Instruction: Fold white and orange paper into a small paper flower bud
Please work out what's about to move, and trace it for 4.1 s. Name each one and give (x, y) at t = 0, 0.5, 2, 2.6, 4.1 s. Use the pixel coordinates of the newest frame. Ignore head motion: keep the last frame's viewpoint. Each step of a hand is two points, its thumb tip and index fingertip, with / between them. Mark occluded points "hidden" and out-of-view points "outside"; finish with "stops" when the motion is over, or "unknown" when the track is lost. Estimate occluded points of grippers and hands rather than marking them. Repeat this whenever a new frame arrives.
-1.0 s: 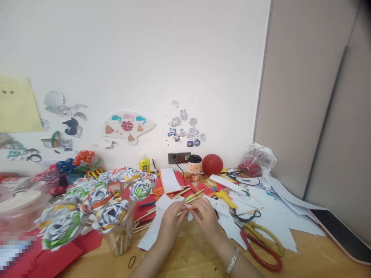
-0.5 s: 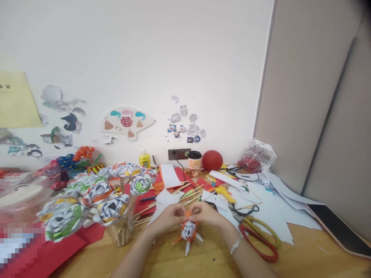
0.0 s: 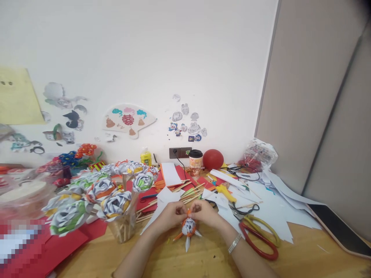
white and orange paper flower bud: (188, 226) (190, 226) (185, 220) (184, 214) (191, 205)
left hand: (188, 217)/(186, 219) (188, 216)/(185, 217) (189, 203)/(185, 209) (186, 198)/(183, 205) (189, 203)/(190, 199)
right hand: (189, 217)/(192, 214) (188, 216)/(190, 212) (186, 211)/(184, 214) (185, 210)/(182, 209) (194, 200)/(191, 198)

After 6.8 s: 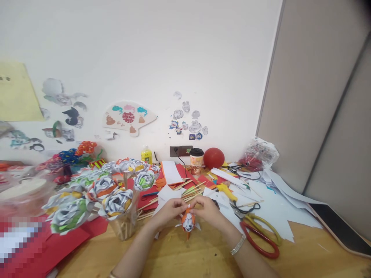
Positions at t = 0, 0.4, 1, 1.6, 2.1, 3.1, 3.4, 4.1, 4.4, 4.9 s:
white and orange paper flower bud: (188, 220) (189, 219) (188, 216) (186, 215) (185, 214) (184, 210) (187, 206) (192, 205) (203, 207) (196, 205)
left hand: (189, 206)/(187, 211) (191, 204)/(187, 210) (189, 201)/(185, 207) (187, 200)/(184, 206) (184, 198)/(182, 205) (183, 194)/(181, 202) (183, 193)/(185, 196) (188, 204)/(192, 203) (189, 215)/(196, 208) (191, 205)/(192, 203)
right hand: (190, 211)/(191, 210) (190, 209)/(191, 209) (189, 206)/(187, 210) (189, 205)/(185, 209) (186, 207)/(183, 209) (190, 206)/(185, 208) (194, 197)/(193, 193) (196, 200)/(193, 200) (203, 191)/(201, 191) (199, 192)/(197, 196)

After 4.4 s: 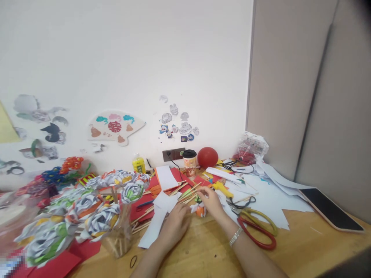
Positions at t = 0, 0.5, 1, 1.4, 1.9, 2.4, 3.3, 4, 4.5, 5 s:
white and orange paper flower bud: (200, 209) (193, 209) (187, 220) (186, 216) (185, 216) (186, 220) (187, 225) (186, 225) (183, 221) (180, 220)
left hand: (187, 220)/(193, 211) (187, 210)/(188, 207) (185, 209)/(186, 211) (186, 207)/(184, 210) (183, 206)/(181, 211) (185, 209)/(184, 213) (184, 215)/(185, 217) (184, 210)/(185, 212) (185, 205)/(180, 212) (178, 203)/(176, 208)
right hand: (199, 193)/(196, 193) (194, 195)/(193, 199) (186, 209)/(187, 208) (188, 207)/(185, 205) (187, 208)/(186, 206) (186, 210)/(188, 208) (188, 215)/(188, 217) (187, 213)/(185, 216) (186, 211)/(184, 218) (181, 214)/(177, 219)

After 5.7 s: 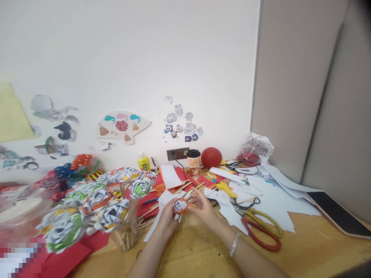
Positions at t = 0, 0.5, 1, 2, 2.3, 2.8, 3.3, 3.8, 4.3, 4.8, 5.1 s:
white and orange paper flower bud: (180, 206) (188, 203) (192, 209) (193, 217) (193, 216) (193, 218) (195, 225) (197, 227) (192, 222) (188, 221) (189, 219)
left hand: (180, 197)/(180, 198) (176, 192)/(176, 189) (188, 202)/(192, 198) (191, 207)/(191, 206) (192, 206)/(191, 205) (193, 207)/(187, 208) (193, 213)/(191, 215) (193, 221)/(191, 217) (192, 208)/(188, 215) (190, 204)/(186, 209) (188, 203)/(185, 208)
right hand: (189, 207)/(191, 190) (194, 199)/(192, 193) (193, 203)/(190, 195) (192, 206)/(193, 204) (192, 206)/(192, 203) (190, 207)/(192, 204) (191, 214)/(193, 214) (194, 218)/(194, 213) (191, 212)/(191, 209) (191, 210)/(189, 210) (191, 209)/(187, 212)

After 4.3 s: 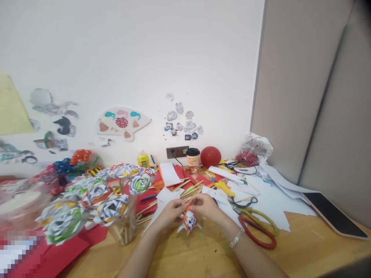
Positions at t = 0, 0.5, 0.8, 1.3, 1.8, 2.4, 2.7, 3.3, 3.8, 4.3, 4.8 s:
white and orange paper flower bud: (190, 219) (186, 218) (187, 216) (185, 210) (182, 209) (182, 210) (180, 207) (180, 201) (183, 203) (177, 195) (182, 195)
left hand: (190, 206)/(186, 212) (189, 201)/(184, 206) (187, 201)/(183, 206) (182, 197)/(180, 202) (181, 195)/(179, 201) (181, 195)/(180, 202) (180, 193)/(177, 200) (177, 191)/(178, 193) (177, 192)/(180, 190) (176, 191)/(178, 189) (182, 197)/(184, 198)
right hand: (189, 209)/(189, 206) (189, 207)/(187, 207) (189, 206)/(185, 209) (186, 209)/(180, 202) (185, 210)/(178, 206) (186, 209)/(179, 206) (184, 210)/(178, 201) (189, 201)/(190, 186) (190, 198)/(186, 195) stops

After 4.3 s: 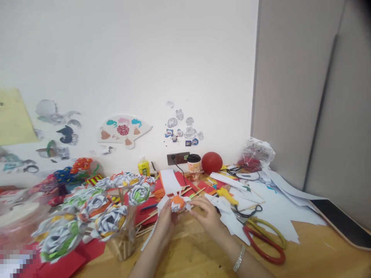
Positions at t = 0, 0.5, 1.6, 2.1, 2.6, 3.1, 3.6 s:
white and orange paper flower bud: (178, 205) (183, 204) (193, 214) (190, 215) (191, 221) (195, 238) (194, 240)
left hand: (177, 199)/(179, 198) (183, 206)/(185, 207) (189, 212)/(186, 202) (190, 211)/(191, 208) (190, 213)/(187, 214) (194, 226)/(189, 226) (193, 228)/(190, 227)
right hand: (191, 211)/(189, 204) (191, 209)/(189, 205) (195, 202)/(197, 205) (192, 210)/(191, 212) (191, 213)/(193, 212) (192, 230)/(194, 224) (193, 230)/(197, 226)

